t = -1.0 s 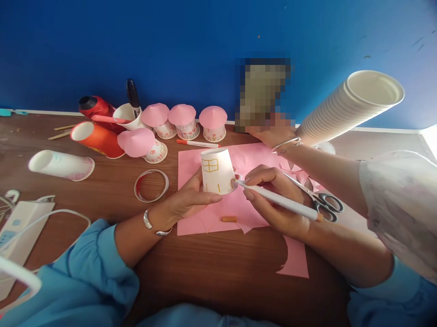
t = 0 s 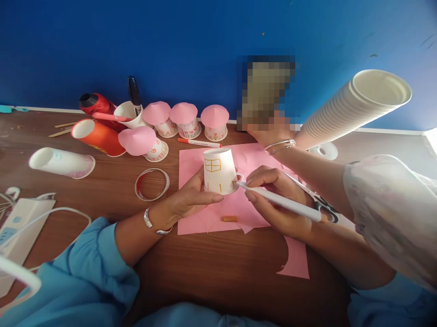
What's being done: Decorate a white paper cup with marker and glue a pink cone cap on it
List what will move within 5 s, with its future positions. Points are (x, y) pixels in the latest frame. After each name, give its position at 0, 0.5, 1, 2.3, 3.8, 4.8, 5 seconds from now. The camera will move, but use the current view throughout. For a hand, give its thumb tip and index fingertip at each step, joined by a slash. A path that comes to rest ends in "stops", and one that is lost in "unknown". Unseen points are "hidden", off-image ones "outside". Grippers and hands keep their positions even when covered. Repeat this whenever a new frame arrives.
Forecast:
white marker with yellow-orange ends: (281, 201) (281, 201) (281, 200) (283, 200) (269, 183) (283, 206) (282, 206)
left hand: (226, 199)/(233, 175) (226, 199)/(235, 174) (226, 199)/(234, 174) (223, 195)/(232, 170) (214, 194)/(233, 166) (220, 192)/(230, 161) (219, 192)/(229, 164)
right hand: (247, 191)/(250, 192) (246, 191)/(250, 192) (245, 190)/(249, 191) (249, 189)/(253, 191) (235, 195)/(250, 172) (248, 146)/(261, 149) (254, 118)/(265, 128)

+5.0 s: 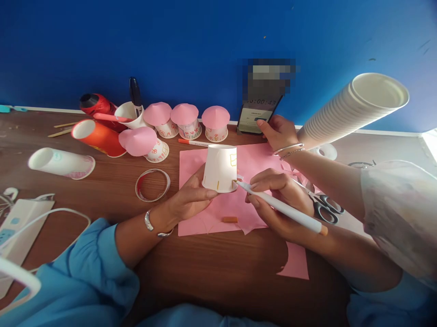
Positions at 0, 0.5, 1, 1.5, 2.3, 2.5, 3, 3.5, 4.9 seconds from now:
white paper cup with drawn windows: (221, 169) (221, 169) (220, 169) (220, 170) (219, 168) (220, 167) (224, 171) (225, 171) (225, 179)
white marker with yellow-orange ends: (282, 207) (281, 206) (280, 205) (280, 207) (281, 213) (278, 218) (272, 223) (272, 221) (269, 181)
left hand: (220, 193)/(230, 164) (220, 195)/(230, 168) (219, 195)/(228, 167) (219, 195)/(230, 166) (222, 194)/(230, 168) (225, 193)/(227, 162) (233, 197)/(228, 164) (235, 196)/(226, 165) (219, 207)/(237, 175)
right hand: (255, 120)/(265, 129) (255, 122)/(266, 130) (249, 195)/(252, 193) (248, 196)/(251, 196) (251, 202)/(251, 203) (250, 205)/(249, 205) (246, 204)/(241, 207) (246, 200)/(242, 204) (237, 196)/(247, 175)

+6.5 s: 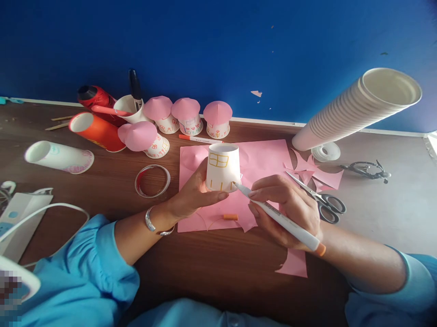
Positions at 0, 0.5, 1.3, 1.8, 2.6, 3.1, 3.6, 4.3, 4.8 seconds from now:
white marker with yellow-orange ends: (280, 218) (279, 217) (272, 184) (271, 176) (287, 214) (284, 213) (286, 214) (281, 225) (279, 222)
left hand: (230, 195)/(231, 159) (230, 196)/(232, 158) (230, 196)/(230, 158) (223, 195)/(230, 164) (227, 196)/(233, 167) (227, 196)/(232, 165) (227, 196)/(232, 166) (237, 201)/(233, 168) (238, 201)/(233, 170)
right hand: (252, 201)/(249, 203) (250, 199)/(247, 201) (235, 203)/(243, 172) (238, 193)/(253, 155) (261, 208)/(253, 198) (257, 206)/(251, 198) (256, 206)/(250, 197) (256, 220)/(247, 207) (250, 217)/(245, 206)

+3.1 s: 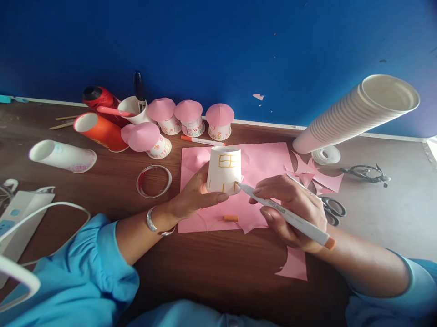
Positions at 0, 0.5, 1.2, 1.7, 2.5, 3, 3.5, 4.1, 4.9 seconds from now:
white paper cup with drawn windows: (225, 171) (225, 171) (224, 173) (224, 173) (227, 171) (233, 173) (224, 167) (219, 163) (222, 174)
white marker with yellow-orange ends: (285, 214) (287, 215) (282, 226) (280, 224) (285, 178) (269, 174) (296, 241) (290, 236) (263, 176)
left hand: (229, 197)/(233, 167) (229, 197)/(233, 168) (239, 202)/(234, 169) (239, 203)/(234, 172) (228, 200)/(229, 161) (224, 203)/(237, 167) (224, 192)/(233, 162) (206, 176)/(232, 155) (240, 206)/(225, 162)
right hand: (258, 208)/(252, 199) (258, 208)/(252, 199) (257, 221)/(248, 208) (251, 219)/(247, 207) (251, 198)/(261, 170) (241, 194)/(251, 164) (267, 221)/(256, 213) (267, 219)/(259, 224) (238, 201)/(243, 173)

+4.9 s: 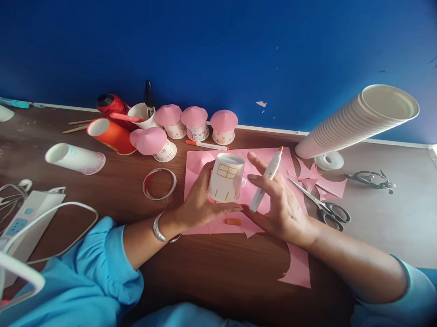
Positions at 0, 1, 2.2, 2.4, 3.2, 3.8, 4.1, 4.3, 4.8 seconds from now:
white paper cup with drawn windows: (226, 178) (232, 179) (250, 159) (252, 157) (245, 166) stops
white marker with yellow-orange ends: (266, 180) (266, 179) (283, 158) (283, 156) (262, 164) (264, 163) (283, 169) (273, 194) (269, 202)
yellow-orange marker cap: (232, 221) (232, 221) (232, 221) (232, 221) (232, 221) (232, 221) (233, 220) (234, 219) (233, 192)
white glue stick: hidden hidden (230, 174) (236, 179) (229, 175) (220, 172) (217, 172) stops
left hand: (243, 210)/(229, 166) (242, 210)/(231, 163) (222, 182)/(220, 158) (222, 185)/(235, 169) (219, 179)/(223, 174) (218, 190)/(225, 178) (240, 225)/(234, 221) (239, 223)/(234, 220) (236, 198)/(237, 192)
right hand: (242, 205)/(247, 177) (241, 196)/(251, 174) (257, 172)/(264, 153) (259, 172)/(263, 151) (252, 180)/(240, 165) (254, 183)/(243, 166) (265, 190)/(257, 181) (270, 204)/(259, 192) (266, 203)/(256, 193)

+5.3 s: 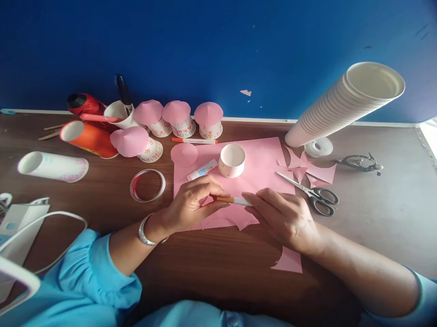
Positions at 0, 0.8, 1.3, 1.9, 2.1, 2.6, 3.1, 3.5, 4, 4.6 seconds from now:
white marker with yellow-orange ends: (251, 203) (286, 155) (281, 158) stops
yellow-orange marker cap: (225, 198) (267, 146) stops
white glue stick: (202, 170) (202, 170) (207, 168) (203, 162) (203, 158) (203, 162) stops
white marker with red cap: (195, 141) (195, 141) (195, 141) (195, 141) (195, 141) (195, 141) (195, 141) (195, 141) (202, 140) (257, 212)
left hand: (231, 204)/(232, 198) (216, 187)/(215, 173) (205, 177)/(204, 167) (192, 169)/(191, 167) (185, 165)/(191, 161) (187, 159)/(189, 157) (188, 145)/(190, 148) (199, 157)/(197, 158) (188, 141)/(193, 145) (245, 218)/(243, 216)
right hand: (250, 204)/(244, 198) (286, 161)/(280, 151) (284, 161)/(279, 152) (273, 168)/(269, 164) (274, 167)/(270, 165) (272, 169)/(267, 168) (271, 169)/(265, 171) (273, 168)/(266, 168) (277, 167)/(269, 169) (250, 227)/(234, 210)

